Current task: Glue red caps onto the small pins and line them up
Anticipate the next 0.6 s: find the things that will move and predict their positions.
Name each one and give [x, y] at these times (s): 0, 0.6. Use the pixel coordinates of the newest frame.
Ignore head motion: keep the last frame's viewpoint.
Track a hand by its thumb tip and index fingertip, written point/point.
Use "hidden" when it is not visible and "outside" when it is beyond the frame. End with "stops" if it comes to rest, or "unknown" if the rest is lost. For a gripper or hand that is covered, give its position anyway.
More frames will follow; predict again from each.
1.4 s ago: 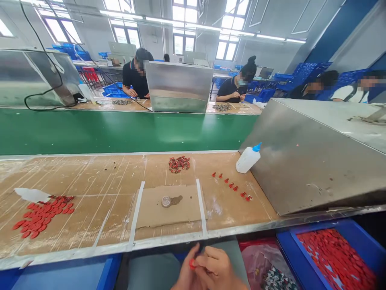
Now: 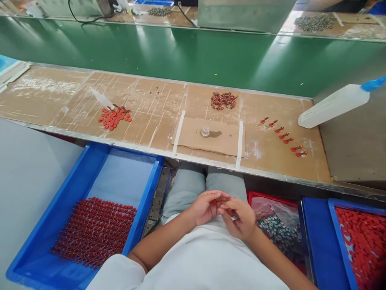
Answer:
left hand: [221, 195]/[227, 196] [191, 175]/[196, 175]
right hand: [222, 210]/[221, 209] [233, 194]/[235, 196]

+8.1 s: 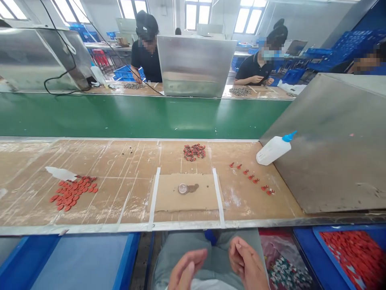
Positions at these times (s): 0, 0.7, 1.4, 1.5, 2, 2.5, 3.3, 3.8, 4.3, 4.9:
red round cap: hidden [184, 213] [179, 213] [180, 212] [172, 183] [167, 164] [165, 163] [154, 179] [151, 187] [160, 186]
red round cap: hidden [178, 209] [170, 220] [169, 221] hidden hidden [156, 173] [149, 196] [145, 204] hidden
small red and metal pin: hidden hidden hidden hidden hidden [199, 157] [209, 168] [213, 178] [211, 173] [196, 177]
left hand: [196, 256]/[203, 252] [181, 194]/[193, 187] [174, 200]/[177, 191] [175, 202]/[178, 192] [179, 203]/[182, 194] [163, 165]/[165, 162] [162, 163]/[164, 159] [151, 183]/[152, 176] [149, 192]/[149, 185] [159, 189]/[158, 183]
right hand: [236, 240]/[233, 252] [195, 213]/[189, 203] [191, 223]/[179, 220] [192, 223]/[179, 221] [187, 211]/[179, 212] [196, 161]/[196, 157] [211, 170]/[209, 170] [214, 180]/[215, 180] [215, 181]/[209, 174] [198, 180]/[200, 173]

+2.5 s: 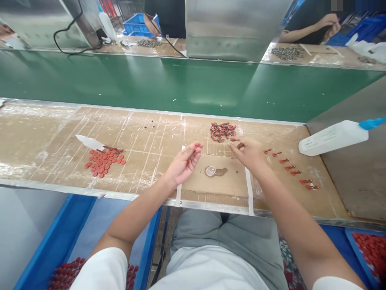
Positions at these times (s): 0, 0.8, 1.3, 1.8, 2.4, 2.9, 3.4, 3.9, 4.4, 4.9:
red round cap: [198, 146] [195, 143] [185, 161] [180, 169] [189, 168] [191, 171] [190, 171] [195, 175] [205, 186] [205, 188]
red round cap: hidden [184, 154] [180, 178] [175, 185] hidden hidden hidden [188, 193] hidden hidden
small red and metal pin: [233, 140] [244, 155] [244, 165] [243, 160] [230, 164] [212, 169] [209, 170] [221, 167] [219, 184] [214, 187]
left hand: [193, 147]/[197, 143] [190, 144]/[193, 139] [181, 164]/[184, 158] [178, 173]/[179, 167] [188, 171]/[187, 165] [189, 174]/[189, 168] [189, 174]/[189, 168] [193, 177]/[194, 173] [203, 188]/[206, 181] [203, 189]/[206, 183]
right hand: [230, 145]/[230, 141] [246, 157]/[242, 157] [246, 168]/[246, 167] [248, 169]/[240, 161] [233, 168]/[235, 160] [214, 173]/[214, 167] [212, 173]/[211, 168] [222, 168]/[224, 163] [219, 189]/[224, 182] [214, 192]/[218, 185]

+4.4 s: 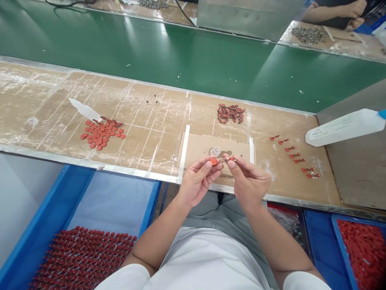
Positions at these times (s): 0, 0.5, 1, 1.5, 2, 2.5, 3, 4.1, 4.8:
red round cap: [213, 161] [213, 163] [212, 162] [212, 163] [215, 165] [220, 166] [222, 165] [225, 166] [229, 171]
small red and metal pin: [229, 160] [222, 162] [220, 162] [219, 162] [223, 165] [228, 165] [231, 164] [234, 163] [237, 166]
left hand: [211, 163]/[214, 157] [211, 165]/[214, 159] [210, 163]/[213, 159] [210, 165]/[212, 160] [214, 167]/[214, 162] [219, 168]/[219, 163] [220, 168]/[220, 163] [223, 170]/[223, 165] [225, 172]/[223, 169]
right hand: [228, 164]/[234, 157] [222, 168]/[228, 160] [219, 168]/[224, 161] [218, 169]/[223, 161] [221, 171]/[226, 163] [226, 171]/[231, 162] [227, 169]/[233, 161] [228, 166]/[232, 161] [231, 169]/[234, 158]

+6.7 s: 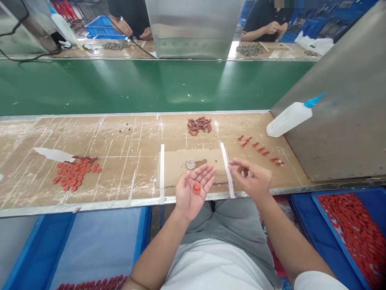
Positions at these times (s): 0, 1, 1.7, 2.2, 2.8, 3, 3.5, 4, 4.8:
red round cap: [197, 188] hidden [198, 186] [193, 185] [181, 186] [180, 185] stops
small red and metal pin: hidden hidden hidden hidden [210, 130] [210, 132] [211, 141] [201, 153] [189, 162]
left hand: [192, 170]/[206, 166] [204, 184]/[211, 183] [196, 184]/[203, 179] [191, 185]/[194, 179] [180, 189]/[181, 182] [179, 188]/[180, 181] [175, 189]/[177, 181] stops
right hand: [231, 168]/[232, 159] [208, 193]/[205, 185] [207, 193]/[200, 190] [205, 175]/[206, 170] [209, 130]/[212, 129] [213, 134]/[212, 133] [210, 144]/[209, 141] [202, 154]/[203, 148] [193, 164]/[187, 160]

